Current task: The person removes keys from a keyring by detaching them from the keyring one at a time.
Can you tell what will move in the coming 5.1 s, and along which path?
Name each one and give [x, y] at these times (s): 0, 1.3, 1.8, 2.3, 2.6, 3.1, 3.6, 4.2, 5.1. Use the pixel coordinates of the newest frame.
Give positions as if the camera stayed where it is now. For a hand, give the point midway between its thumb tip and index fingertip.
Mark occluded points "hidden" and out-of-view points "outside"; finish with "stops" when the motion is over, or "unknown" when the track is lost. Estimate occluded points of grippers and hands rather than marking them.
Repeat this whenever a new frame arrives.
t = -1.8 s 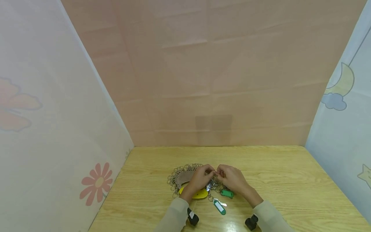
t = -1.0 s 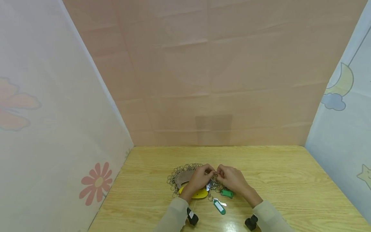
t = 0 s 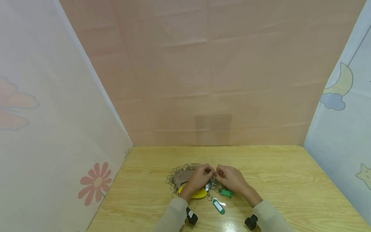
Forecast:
key with red tag: hidden [216, 170] [217, 171] [218, 173] [219, 172] [223, 170] [227, 166] [234, 163] [249, 159]
right hand: [220, 179] [220, 177] [222, 176] [223, 174] [225, 172] [229, 169] [234, 165] [242, 161] [257, 158]

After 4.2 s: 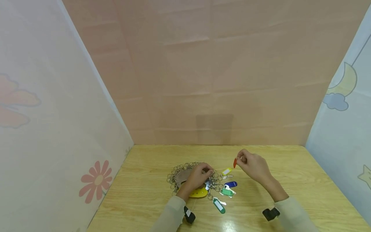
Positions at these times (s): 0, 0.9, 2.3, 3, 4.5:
key with red tag: [235, 163] [251, 159] [269, 166] [267, 168] [266, 169]
right hand: [243, 161] [258, 157] [277, 165] [278, 171] [265, 170]

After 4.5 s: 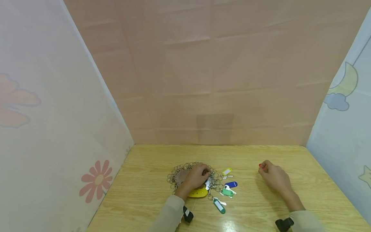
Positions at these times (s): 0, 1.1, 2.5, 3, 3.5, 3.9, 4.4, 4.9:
left hand: [214, 175] [222, 178] stops
right hand: [265, 170] [231, 176] [227, 181] [226, 179] [226, 178] [225, 177] stops

